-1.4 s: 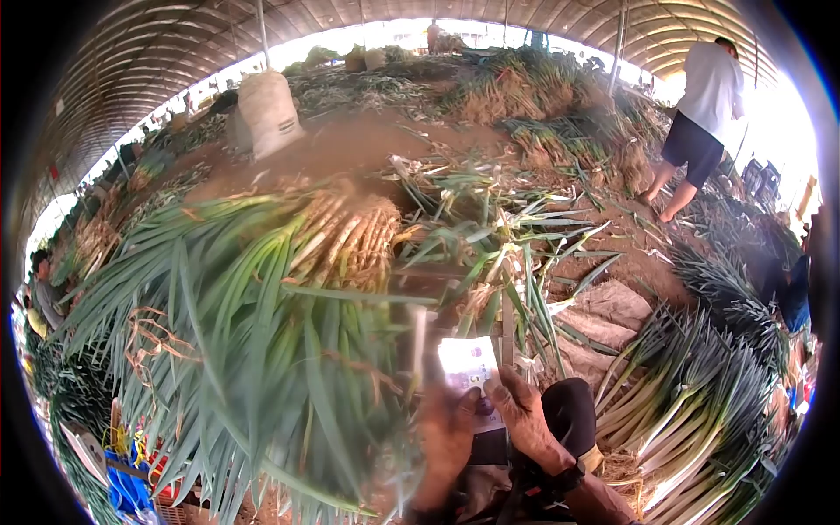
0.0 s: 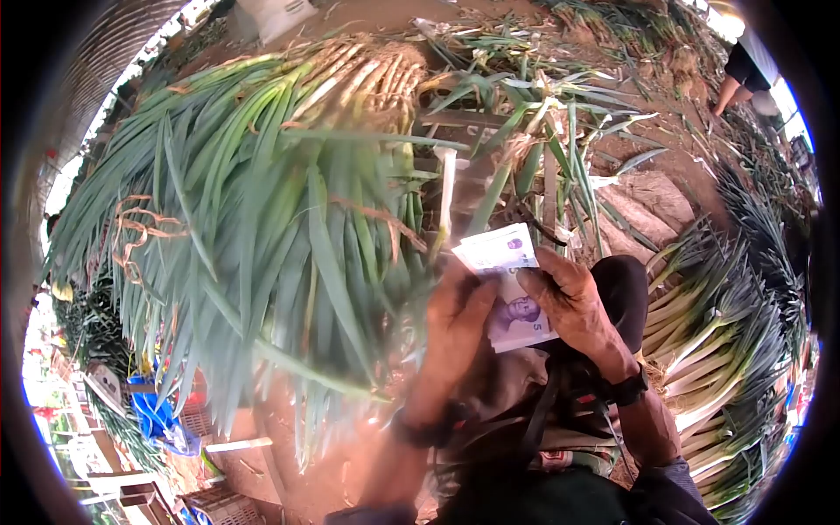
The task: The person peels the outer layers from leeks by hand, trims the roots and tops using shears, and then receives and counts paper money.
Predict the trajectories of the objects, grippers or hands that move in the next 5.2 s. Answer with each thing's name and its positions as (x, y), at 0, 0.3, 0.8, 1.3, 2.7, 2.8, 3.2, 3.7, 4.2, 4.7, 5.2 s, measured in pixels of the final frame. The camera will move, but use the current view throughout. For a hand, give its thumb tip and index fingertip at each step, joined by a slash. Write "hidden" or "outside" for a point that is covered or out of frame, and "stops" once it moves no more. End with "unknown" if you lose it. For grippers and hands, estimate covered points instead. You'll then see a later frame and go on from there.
stack of paper banknotes: (509, 286) (496, 310) (504, 334) (493, 330) (494, 333) (497, 338) (451, 351) (418, 381) hidden hidden hidden
left hand: (491, 284)/(491, 261) (478, 304)/(481, 284) (465, 326)/(471, 299) (482, 331)/(478, 303) (479, 334)/(475, 322) (485, 335)/(480, 323) (437, 354)/(437, 343) (403, 379)/(403, 367) (360, 442)/(366, 436) (428, 480)/(434, 473) (425, 499)/(438, 490)
right hand: (524, 279)/(512, 258) (520, 298)/(511, 281) (528, 316)/(508, 305) (529, 323)/(512, 296) (511, 336)/(513, 324) (508, 339)/(510, 329) (511, 409)/(505, 380) (484, 500)/(461, 480) (495, 454)/(475, 441) (477, 452)/(460, 434) (473, 446)/(440, 427)

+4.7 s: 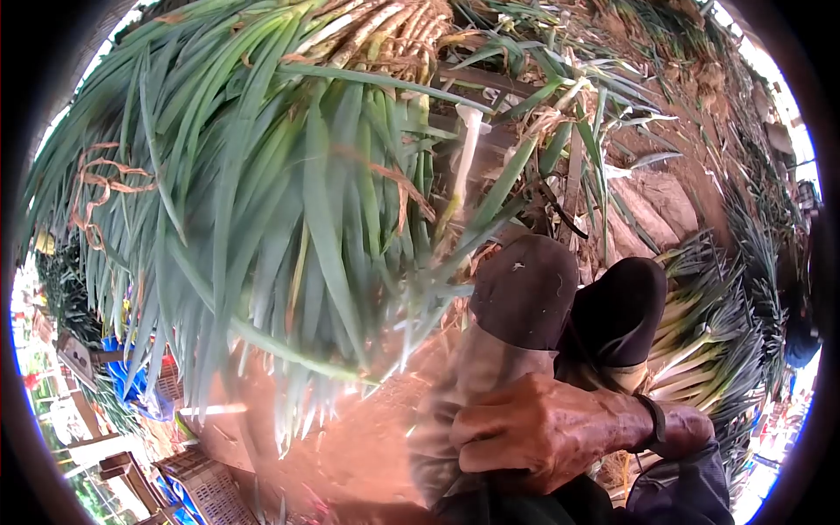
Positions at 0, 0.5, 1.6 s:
left hand: (435, 497)/(440, 488) (430, 515)/(441, 503) (453, 489)/(451, 466)
right hand: (497, 476)/(482, 460) (490, 468)/(458, 450) (503, 493)/(456, 467)

